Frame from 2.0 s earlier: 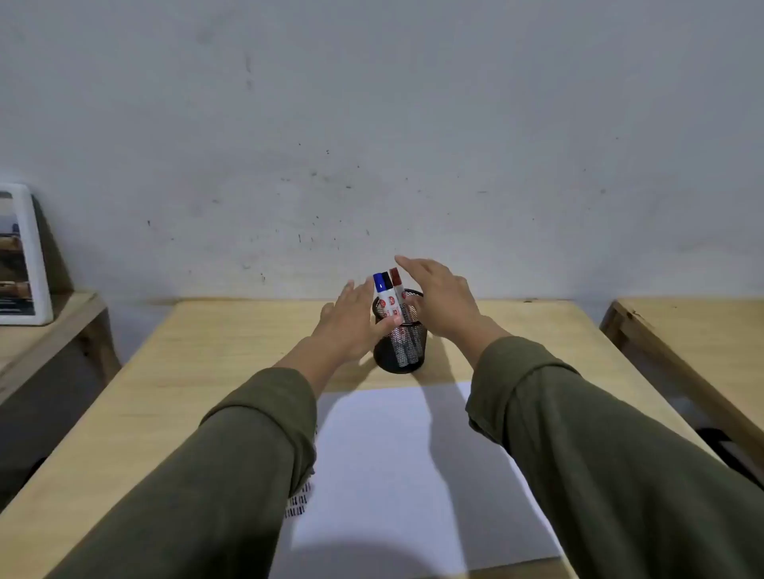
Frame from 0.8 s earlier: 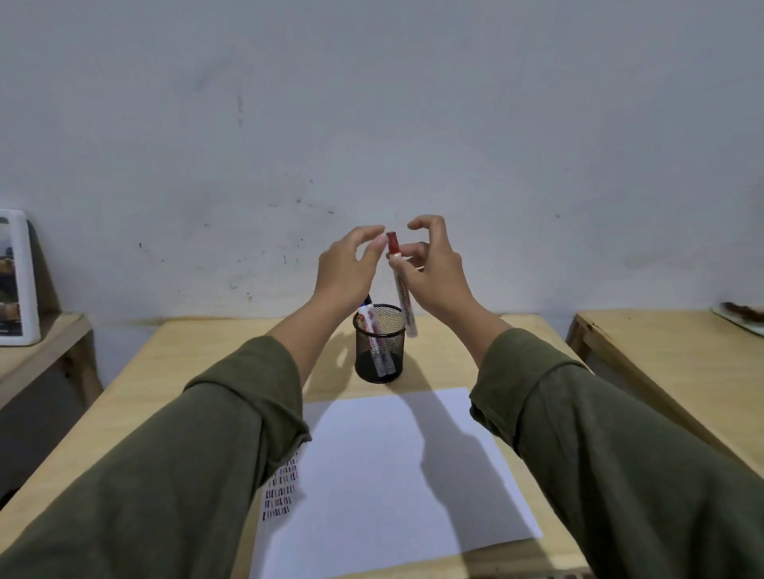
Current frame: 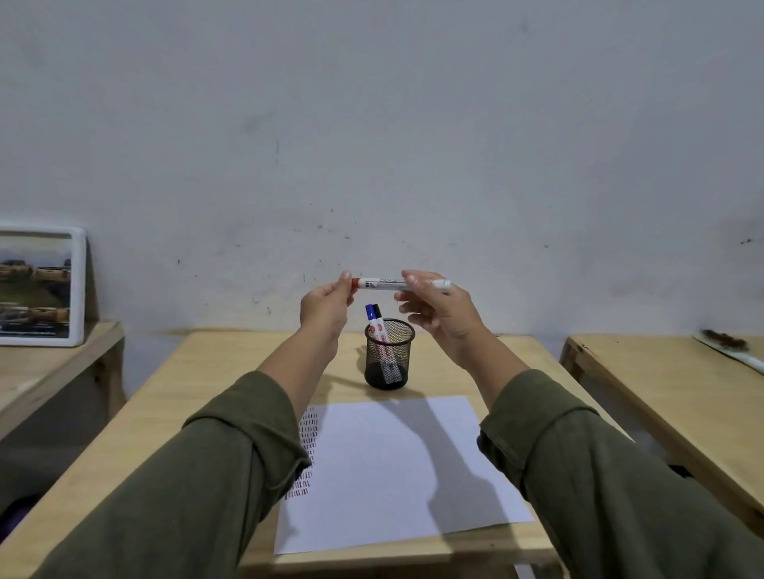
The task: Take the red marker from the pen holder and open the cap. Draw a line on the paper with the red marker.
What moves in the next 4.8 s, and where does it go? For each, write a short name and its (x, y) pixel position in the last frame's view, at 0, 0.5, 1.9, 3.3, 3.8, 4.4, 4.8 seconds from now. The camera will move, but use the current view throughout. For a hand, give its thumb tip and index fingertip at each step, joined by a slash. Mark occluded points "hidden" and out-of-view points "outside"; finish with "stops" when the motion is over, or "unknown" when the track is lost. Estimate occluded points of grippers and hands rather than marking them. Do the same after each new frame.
red marker: (399, 284) (439, 294) (427, 300) (374, 381) (353, 442) (341, 462) (339, 462)
red marker cap: (353, 283) (389, 287) (379, 290) (280, 409) stops
left hand: (350, 273)/(359, 284) (379, 284)/(390, 273) (374, 285)/(384, 291) (290, 424)/(264, 400) (299, 452)/(265, 410) stops
right hand: (404, 281)/(399, 276) (422, 281)/(411, 282) (410, 288)/(397, 286) (356, 374)/(343, 373) (320, 448)/(319, 450) (308, 474)/(310, 484) (307, 475)/(309, 486)

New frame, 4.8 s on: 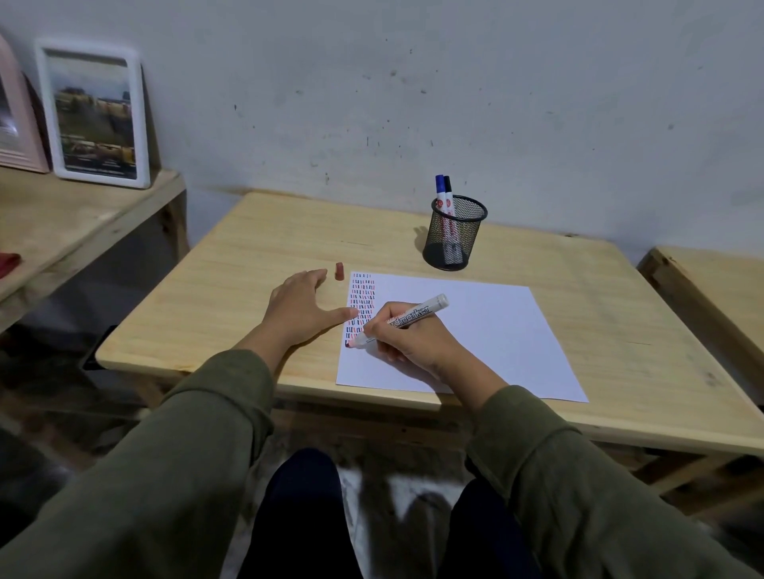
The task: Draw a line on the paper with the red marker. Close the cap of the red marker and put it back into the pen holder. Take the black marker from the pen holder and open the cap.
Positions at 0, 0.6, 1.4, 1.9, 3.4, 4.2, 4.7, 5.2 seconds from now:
red marker: (399, 321) (411, 309) (449, 238) (466, 238) (489, 163) (465, 200) (460, 219) (460, 219)
black marker: (452, 218) (452, 218) (452, 218) (452, 218) (452, 218) (452, 218) (456, 200) (461, 132)
red marker cap: (339, 271) (339, 271) (383, 242) (409, 234) (484, 126) (461, 180) (457, 181) (453, 183)
black marker cap: (448, 184) (448, 184) (448, 184) (448, 184) (448, 184) (448, 184) (454, 164) (443, 99)
left hand: (358, 309)/(324, 269) (356, 302)/(321, 264) (377, 232)/(383, 229) (404, 227)/(407, 226) (443, 164)/(433, 159) (449, 182)/(451, 175) (455, 166)/(462, 158) (440, 96)/(447, 79)
right hand: (368, 327)/(368, 337) (378, 311)/(378, 315) (414, 237)/(414, 232) (427, 236)/(428, 233) (482, 172)/(495, 144) (464, 207)/(455, 171) (464, 201)/(467, 162) (468, 162)/(483, 137)

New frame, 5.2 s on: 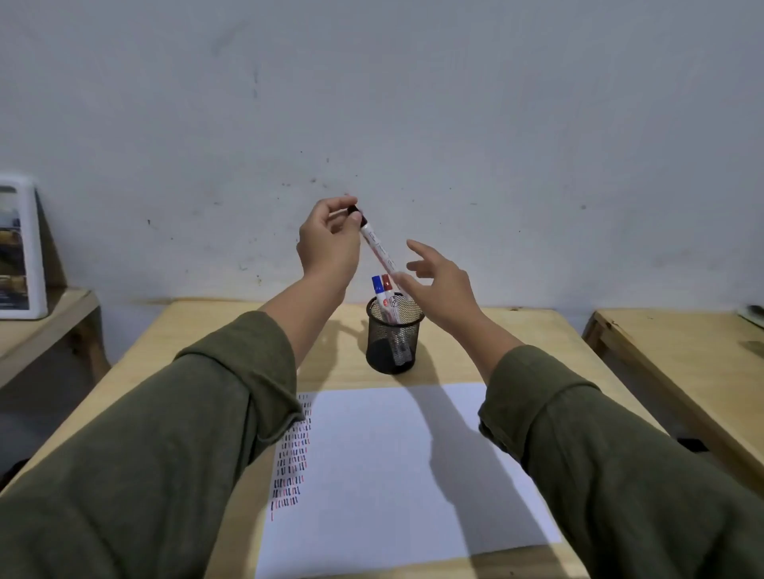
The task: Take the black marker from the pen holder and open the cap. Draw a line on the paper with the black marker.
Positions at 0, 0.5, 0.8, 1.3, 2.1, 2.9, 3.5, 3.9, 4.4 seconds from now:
black marker: (378, 251) (401, 273) (424, 287) (419, 296) (406, 305) (358, 354) (358, 456) (331, 482) (328, 489)
black marker cap: (357, 216) (348, 273) (359, 276) (356, 290) (314, 288) (246, 397) (247, 410) stops
left hand: (354, 213)/(358, 199) (349, 266)/(345, 263) (353, 267)/(356, 260) (352, 274)/(360, 291) (308, 265)/(310, 282) (252, 401)/(240, 379) (261, 460)/(229, 424) (266, 470)/(231, 437) (268, 471)/(228, 436)
right hand: (393, 271)/(406, 242) (410, 252)/(406, 259) (397, 260)/(380, 269) (388, 279)/(373, 286) (381, 282)/(366, 287) (337, 335)/(323, 343) (321, 458)/(312, 458) (294, 484)/(292, 492) (290, 487)/(285, 498)

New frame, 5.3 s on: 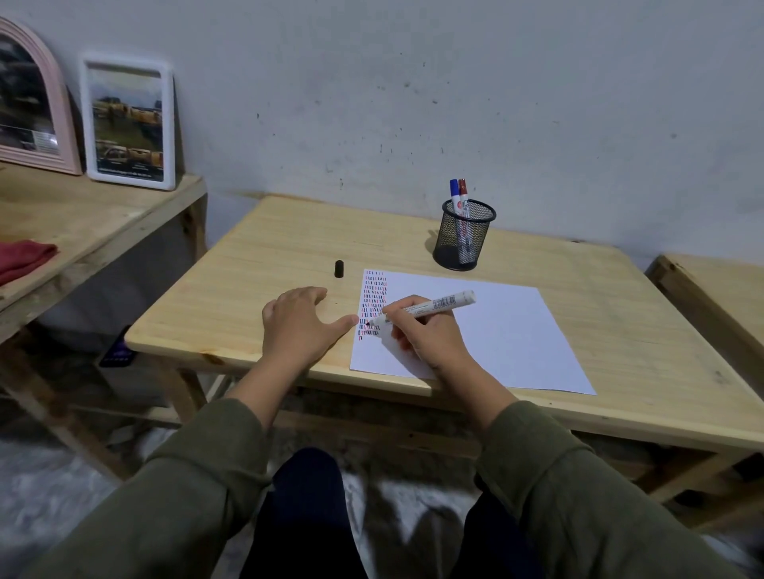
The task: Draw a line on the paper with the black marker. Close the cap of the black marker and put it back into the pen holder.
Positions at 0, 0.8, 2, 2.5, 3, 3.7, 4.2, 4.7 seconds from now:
black marker: (421, 310) (455, 258) (468, 207) (481, 201) (477, 198) (473, 196) (460, 169) (483, 145)
black marker cap: (339, 269) (339, 265) (414, 210) (425, 202) (422, 192) (427, 184) (427, 140) (483, 102)
left hand: (357, 310)/(322, 287) (341, 263)/(347, 256) (409, 200)/(409, 213) (419, 211)/(419, 201) (416, 189)/(420, 191) (417, 194)/(419, 191) (416, 158)/(417, 156) (446, 166)/(442, 160)
right hand: (388, 309)/(383, 314) (420, 263)/(417, 258) (433, 215)/(424, 210) (440, 209)/(435, 207) (434, 204)/(426, 200) (432, 203)/(427, 193) (468, 178)/(448, 170) (471, 170)/(496, 116)

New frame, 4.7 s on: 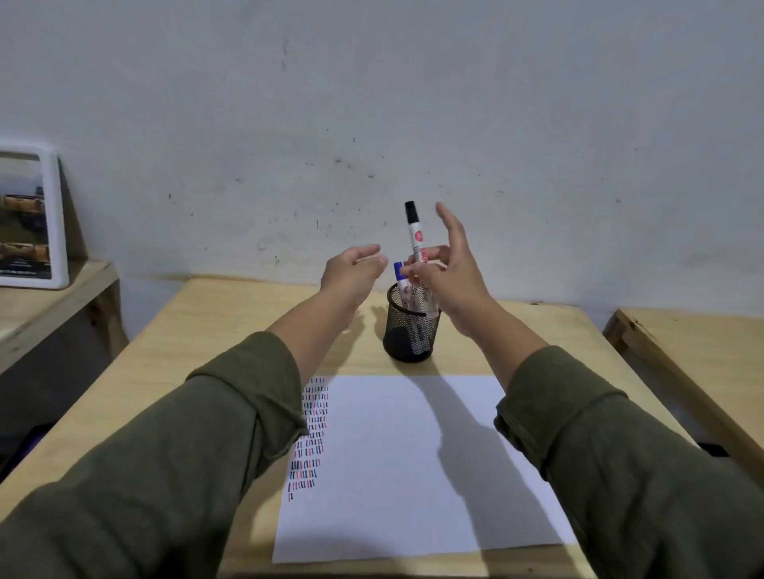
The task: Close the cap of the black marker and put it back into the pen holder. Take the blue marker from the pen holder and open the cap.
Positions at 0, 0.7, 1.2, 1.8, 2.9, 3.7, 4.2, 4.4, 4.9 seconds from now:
black marker: (419, 253) (421, 284) (408, 306) stops
blue marker: (408, 304) (408, 304) (408, 304) (408, 288) (451, 284) hidden hidden hidden hidden
black marker cap: (412, 212) (417, 250) (399, 271) stops
blue marker cap: (400, 271) (400, 271) (400, 271) (404, 272) (405, 224) (318, 298) (364, 279) (363, 283) (347, 296)
left hand: (385, 257)/(381, 247) (398, 296)/(392, 281) (399, 295)/(392, 281) (398, 296)/(392, 283) (403, 227)/(406, 215) (330, 273)/(331, 274) (351, 267)/(366, 244) (352, 270)/(368, 261) (337, 266)/(346, 286)
right hand: (412, 265)/(434, 204) (413, 282)/(412, 239) (414, 280)/(406, 250) (413, 286)/(402, 258) (408, 241)/(428, 212) (416, 305)/(387, 300) (427, 281)/(406, 285) (423, 282)/(404, 287) (411, 292)/(392, 298)

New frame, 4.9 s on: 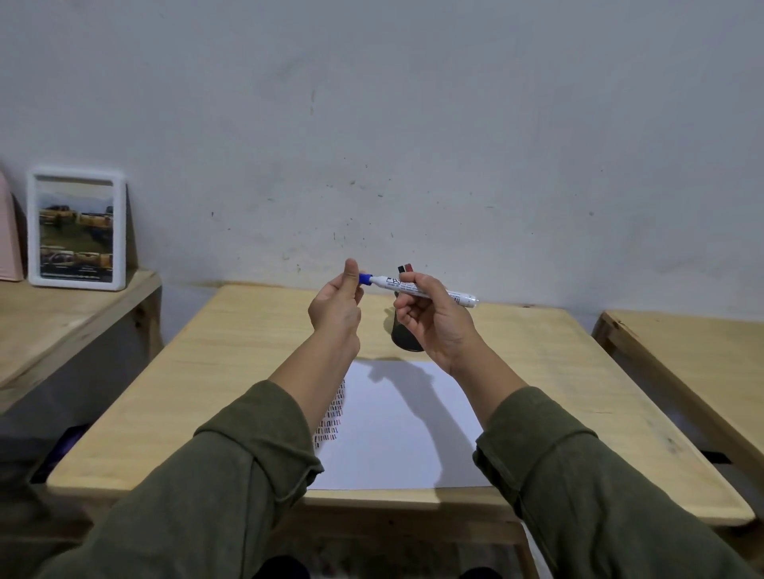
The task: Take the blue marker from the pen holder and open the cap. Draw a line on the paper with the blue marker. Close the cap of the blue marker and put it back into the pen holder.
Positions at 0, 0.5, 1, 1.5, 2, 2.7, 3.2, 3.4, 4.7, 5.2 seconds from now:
blue marker: (420, 290) (396, 328) (387, 346) (384, 409) (372, 418) (372, 417) (380, 374) (381, 357) (396, 291) (402, 294)
blue marker cap: (364, 279) (293, 344) (298, 369) (296, 374) (296, 374) (296, 374) (296, 374) (298, 367) (348, 294) (355, 288)
left hand: (356, 257)/(363, 274) (300, 346)/(296, 336) (303, 374)/(298, 365) (314, 446)/(306, 411) (316, 458)/(316, 419) (317, 457)/(317, 417) (298, 378)/(290, 346) (300, 373)/(302, 356) (350, 285)/(350, 292) (351, 282)/(350, 277)
right hand: (414, 277)/(399, 280) (386, 314)/(376, 318) (379, 333)/(366, 334) (357, 405)/(353, 410) (347, 417)/(343, 427) (347, 419)/(345, 430) (359, 371)/(351, 368) (360, 353)/(354, 353) (370, 291)/(364, 289) (382, 282)/(375, 284)

